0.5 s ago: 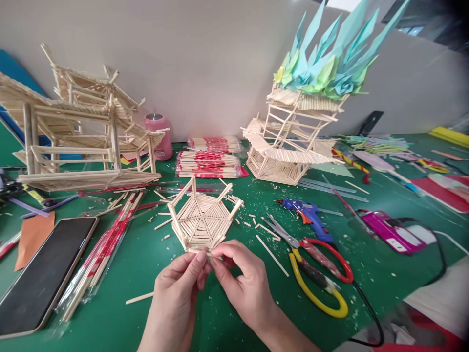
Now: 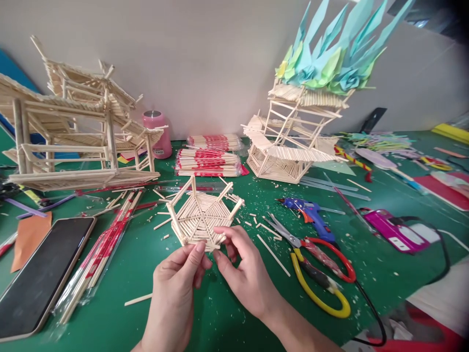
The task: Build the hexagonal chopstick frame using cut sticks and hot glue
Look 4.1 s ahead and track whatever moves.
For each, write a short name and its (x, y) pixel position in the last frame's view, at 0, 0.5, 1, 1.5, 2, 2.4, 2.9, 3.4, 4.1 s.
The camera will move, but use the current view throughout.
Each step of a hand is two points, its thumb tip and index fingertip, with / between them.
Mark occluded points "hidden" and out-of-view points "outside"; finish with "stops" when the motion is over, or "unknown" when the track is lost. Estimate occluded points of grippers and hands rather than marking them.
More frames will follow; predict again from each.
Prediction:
left hand: (209, 242)/(208, 256) (205, 240)/(206, 255) (204, 242)/(207, 257) (203, 240)/(205, 256) (202, 241)/(203, 252) (198, 241)/(202, 255) (197, 241)/(201, 253) (206, 240)/(208, 251) (207, 239)/(208, 248)
right hand: (220, 251)/(214, 232) (217, 243)/(211, 241) (210, 247)/(206, 244) (211, 247)/(207, 240) (212, 245)/(208, 242) (210, 244)/(207, 242) (211, 245)/(207, 243) (210, 244)/(206, 242) (210, 243)/(204, 237)

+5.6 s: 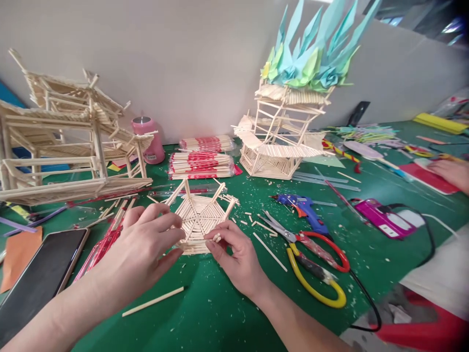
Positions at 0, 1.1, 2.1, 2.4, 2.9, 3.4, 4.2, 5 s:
hexagonal chopstick frame: (199, 221) (199, 221) (199, 221) (199, 221) (199, 221) (199, 221) (201, 214) (203, 211)
left hand: (179, 243)/(182, 245) (181, 241)/(183, 247) (182, 240)/(180, 249) (183, 239)/(179, 250) (182, 244)/(185, 239) (157, 255)/(161, 248) (156, 263)/(167, 247) (187, 244)/(186, 224)
right hand: (208, 240)/(202, 241) (206, 244)/(202, 238) (208, 243)/(203, 240) (207, 243)/(203, 240) (207, 246)/(203, 236) (215, 255)/(215, 243) (209, 237)/(212, 239) (216, 229)/(217, 230)

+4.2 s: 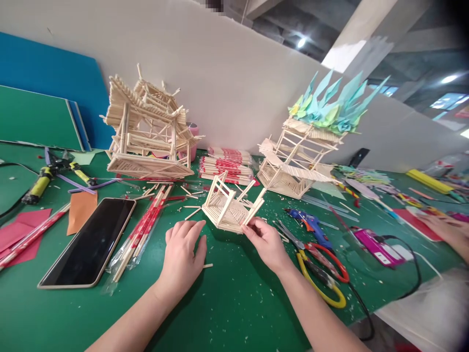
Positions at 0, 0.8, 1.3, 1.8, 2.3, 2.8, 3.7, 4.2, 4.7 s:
red and yellow handled scissors: (311, 259) (311, 259) (311, 259) (311, 259) (311, 259) (311, 259) (311, 259) (311, 259) (341, 295)
left hand: (201, 235)/(208, 226) (229, 225)/(226, 210) (233, 209)/(235, 214) (222, 231)/(222, 225) (241, 228)/(243, 236) (251, 229)/(254, 231) (265, 254)/(264, 266) (266, 259)/(269, 269) (264, 258)/(266, 268)
right hand: (243, 225)/(242, 229) (250, 219)/(247, 222) (249, 216)/(245, 219) (243, 230)/(239, 233) (245, 237)/(245, 243) (246, 234)/(244, 242) (330, 247)/(330, 241) (320, 257)/(318, 256) (340, 285)/(318, 267)

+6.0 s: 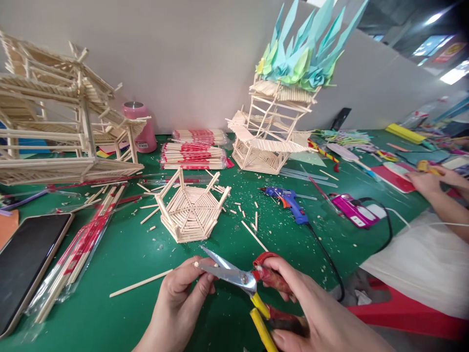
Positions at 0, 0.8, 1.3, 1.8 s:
short cut wooden stick: (202, 271) (215, 270) (202, 270) (201, 270)
right hand: (282, 326)/(259, 266) (262, 301)/(253, 265) (272, 309)/(255, 273) (278, 319)/(258, 268)

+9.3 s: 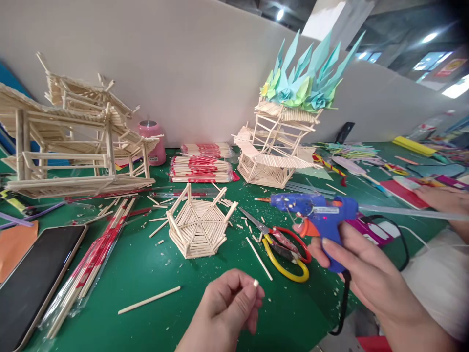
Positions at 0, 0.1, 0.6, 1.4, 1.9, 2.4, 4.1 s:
short cut wooden stick: (255, 286) (249, 292) (208, 280) (208, 283) (208, 282) (206, 280) (194, 267)
blue hot glue gun: (320, 214) (314, 223) (287, 264) (283, 272) (284, 272) (282, 272) hidden
left hand: (261, 280)/(260, 296) (254, 287)/(252, 297) (215, 284)/(216, 284) (207, 289)/(218, 286) (208, 286)/(219, 284) (207, 287)/(217, 283) (196, 258)/(198, 264)
right hand: (323, 235)/(318, 239) (320, 247)/(320, 258) (301, 294)/(312, 318) (298, 302)/(285, 285) (297, 303)/(282, 285) (298, 303)/(286, 288) unknown

